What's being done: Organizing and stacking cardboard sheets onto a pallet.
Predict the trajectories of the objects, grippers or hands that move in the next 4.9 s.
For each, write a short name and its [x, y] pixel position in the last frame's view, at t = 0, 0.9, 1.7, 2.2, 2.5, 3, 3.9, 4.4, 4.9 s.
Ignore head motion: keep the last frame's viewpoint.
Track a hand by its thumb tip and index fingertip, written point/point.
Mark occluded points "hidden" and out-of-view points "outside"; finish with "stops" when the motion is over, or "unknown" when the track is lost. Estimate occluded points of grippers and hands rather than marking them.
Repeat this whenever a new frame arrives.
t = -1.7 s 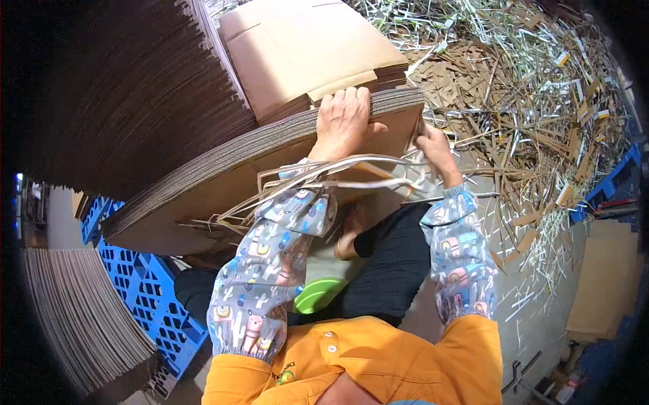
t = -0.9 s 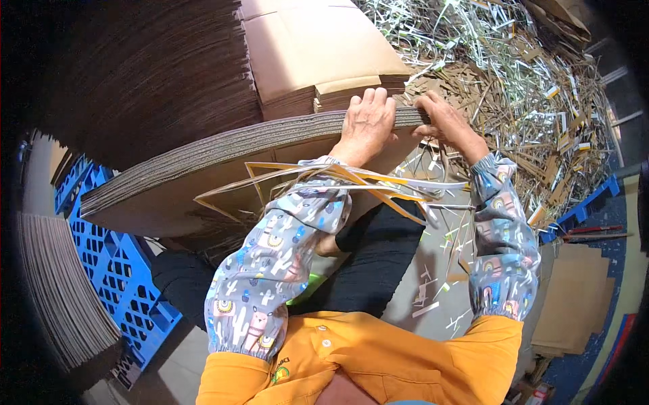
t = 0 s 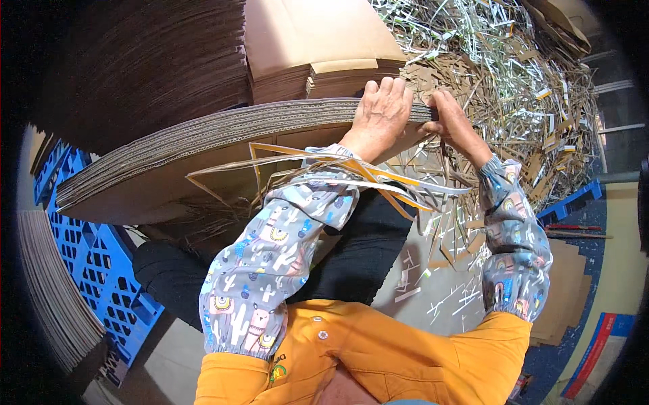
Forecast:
bundle of brown cardboard sheets: [248, 164] [248, 147] [242, 160] [227, 178] [217, 184] [223, 157] [236, 157] [218, 178] [234, 169]
bunch of long cardboard trim strips: [345, 170] [332, 191] [310, 222] [268, 190] [262, 203] [276, 153] [290, 199] [255, 270] [253, 238]
left hand: [399, 127]/[403, 100] [340, 117]/[342, 82] [285, 110]/[276, 82] [190, 159]/[174, 130] [190, 166]/[172, 138] [258, 121]/[241, 76] [226, 109]/[225, 104] [144, 170]/[129, 136] [127, 177]/[119, 153]
right hand: [423, 128]/[433, 105] [407, 167]/[418, 154] [379, 248]/[382, 227] [309, 123]/[313, 88] [307, 135]/[318, 101] [304, 125]/[324, 99] [280, 186]/[279, 168] [269, 276]/[258, 248] [347, 165]/[348, 122]

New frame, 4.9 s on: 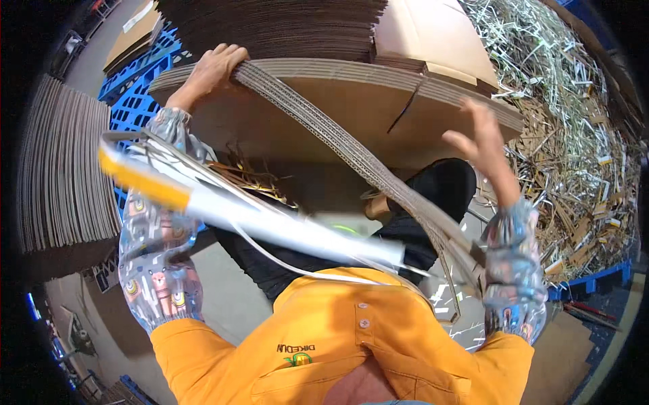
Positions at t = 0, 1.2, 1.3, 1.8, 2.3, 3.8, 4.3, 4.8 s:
bundle of brown cardboard sheets: [340, 116] [370, 123] [369, 124] [350, 118] [358, 116] [360, 81] stops
bunch of long cardboard trim strips: [335, 182] [368, 144] [352, 157] [293, 209] [283, 226] [308, 126] [511, 119] [510, 142]
left hand: [237, 84]/[241, 59] [320, 105]/[324, 92] [309, 126]/[308, 117] [211, 180]/[206, 176] [184, 229]/[171, 221] [250, 260]/[256, 241] [279, 133]/[273, 110] [242, 106]/[246, 99]
right hand: [446, 139]/[455, 105] [452, 87]/[460, 94] [452, 83]/[459, 90] [457, 73]/[463, 79] [457, 61]/[456, 53] [397, 49]/[384, 26] [585, 131]/[580, 124] [618, 143]/[611, 139]

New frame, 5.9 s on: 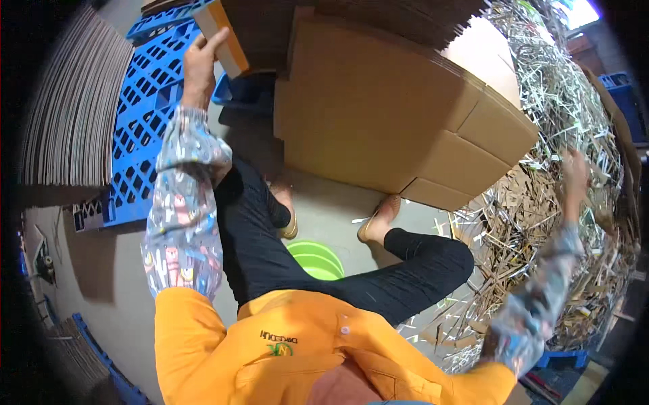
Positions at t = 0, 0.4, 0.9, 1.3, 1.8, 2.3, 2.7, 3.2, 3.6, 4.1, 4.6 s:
bundle of brown cardboard sheets: [396, 116] [384, 105] [378, 132] [375, 159] [362, 129] [391, 164] [410, 171] [427, 167] [468, 169] [448, 176] [494, 182]
small white and orange cardboard offcut: [221, 38] [248, 92] [254, 54] [189, 99] [589, 336] hidden hidden hidden hidden hidden hidden
left hand: [225, 30]/[224, 25] [256, 81]/[258, 75] [271, 45]/[266, 41] [177, 89]/[175, 86] [494, 210]/[537, 132] [291, 113]/[283, 91] [304, 129]/[287, 88] [295, 126]/[301, 85] [381, 117]/[409, 60] [456, 204]/[505, 143] [360, 157]/[381, 77]
right hand: [593, 178]/[596, 173] [459, 67]/[469, 69] [491, 121]/[493, 124] [493, 146]/[492, 147] [490, 136]/[491, 135] [481, 137]/[485, 134] [494, 155]/[496, 153] [467, 211]/[465, 204] unknown

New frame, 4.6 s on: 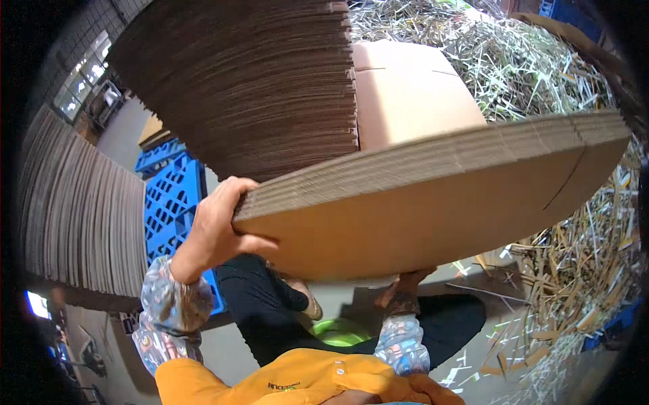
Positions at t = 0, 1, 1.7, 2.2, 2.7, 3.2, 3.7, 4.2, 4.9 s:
bundle of brown cardboard sheets: [426, 208] [414, 107] [413, 113] [421, 110] stops
left hand: [278, 244]/[261, 190] [379, 143]/[378, 156] [371, 142]/[350, 144] [275, 201]/[271, 201] [276, 227]/[271, 217] [282, 230]/[277, 222] [293, 221]/[289, 212] [293, 222]/[291, 212] [298, 219]/[294, 213]
right hand: [431, 264]/[425, 250] [476, 164]/[485, 171] [472, 156]/[479, 163] [477, 189]/[481, 192] [467, 175]/[480, 174] [455, 128]/[462, 127] outside outside outside

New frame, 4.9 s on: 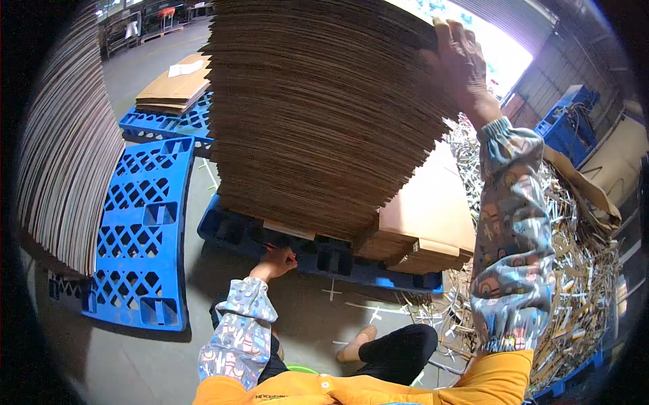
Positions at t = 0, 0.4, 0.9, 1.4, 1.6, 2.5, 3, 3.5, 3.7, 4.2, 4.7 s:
bundle of brown cardboard sheets: [370, 12] [353, 6] [399, 45] [350, 178] [359, 189] [389, 250] [332, 275] [352, 283] [365, 291] [370, 294] [373, 290]
left hand: [296, 266]/[290, 258] [295, 263]/[288, 256] [192, 203]/[217, 200] [134, 160]/[172, 137] [173, 224]/[197, 188] [273, 259]/[288, 251] [330, 317]/[330, 314] [352, 271]/[353, 239] [351, 270]/[350, 242] [393, 285]/[397, 257] [400, 286]/[398, 258]
right hand: [428, 47]/[443, 17] [444, 51]/[446, 25] [556, 243]/[583, 232] [516, 316]/[536, 289] [528, 240]/[517, 229] [531, 266]/[538, 246] [436, 298]/[452, 274] [505, 297]/[505, 291] [492, 310]/[482, 306] [476, 309]/[467, 296] [472, 298]/[486, 276]

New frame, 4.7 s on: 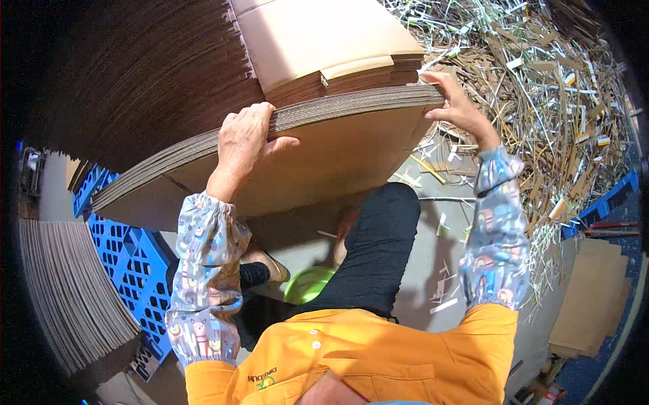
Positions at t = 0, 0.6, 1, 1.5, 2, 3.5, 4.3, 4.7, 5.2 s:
bundle of brown cardboard sheets: [284, 162] [273, 156] [267, 161] [248, 170] [217, 181] [224, 175] [242, 179] [280, 162] [285, 145]
bunch of long cardboard trim strips: [350, 99] [350, 103] [347, 93] [316, 140] [230, 173] [218, 180] [207, 226] [234, 204] [216, 222]
left hand: [294, 142]/[267, 114] [295, 102]/[270, 79] [302, 102]/[276, 82] [237, 131]/[226, 84] [177, 164]/[158, 141] [154, 167]/[131, 151] [158, 192]/[139, 171] [205, 180]/[187, 163] [136, 239]/[133, 250]
right hand: [427, 106]/[431, 69] [398, 157]/[414, 142] [378, 158]/[387, 139] [323, 227]/[338, 206] [216, 155]/[213, 117] [160, 174]/[170, 166] [312, 99]/[336, 102] [390, 68]/[395, 70] [411, 64]/[410, 55]

